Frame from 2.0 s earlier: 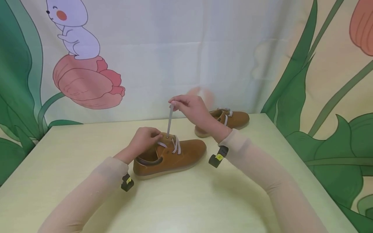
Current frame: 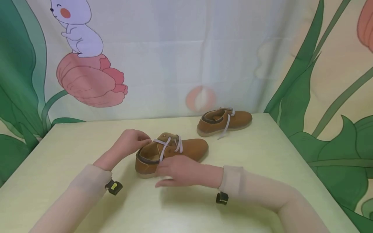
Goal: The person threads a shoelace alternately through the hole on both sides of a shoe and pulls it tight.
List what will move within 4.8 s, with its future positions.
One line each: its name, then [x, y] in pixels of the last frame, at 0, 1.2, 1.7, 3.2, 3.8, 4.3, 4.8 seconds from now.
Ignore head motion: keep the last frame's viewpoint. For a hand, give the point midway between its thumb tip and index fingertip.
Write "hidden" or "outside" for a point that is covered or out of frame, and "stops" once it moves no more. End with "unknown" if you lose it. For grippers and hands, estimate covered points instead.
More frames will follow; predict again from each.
left hand: [151, 138] [154, 135] [160, 134] [161, 134] [159, 133] [158, 144] [165, 146]
right hand: [155, 169] [161, 119] [169, 139] [163, 125] [167, 109] [174, 163] [172, 145]

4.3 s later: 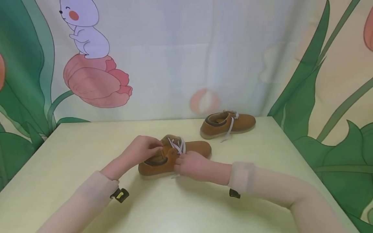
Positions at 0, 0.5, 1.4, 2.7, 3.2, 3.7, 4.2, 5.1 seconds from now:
brown leather shoe: [174, 158] [174, 160] [176, 160] [175, 161] [175, 159] [177, 158] [177, 158] [190, 157]
white shoelace: [178, 147] [174, 145] [180, 149] [172, 143] [176, 145] [178, 143] [176, 147] [191, 146]
left hand: [162, 145] [169, 147] [169, 148] [167, 148] [167, 149] [167, 149] [167, 148] [183, 149]
right hand: [177, 165] [175, 147] [172, 144] [168, 150] [170, 137] [176, 126] [170, 175] [189, 190]

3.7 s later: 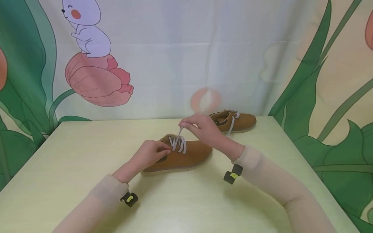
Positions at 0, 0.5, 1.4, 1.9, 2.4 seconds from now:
brown leather shoe: [177, 157] [178, 157] [190, 155] [230, 149] [239, 143]
white shoelace: [179, 142] [177, 146] [192, 145] [231, 140] [243, 135]
left hand: [168, 147] [168, 147] [184, 148] [220, 141] [231, 133]
right hand: [177, 125] [171, 173] [189, 188] [198, 190] [199, 191]

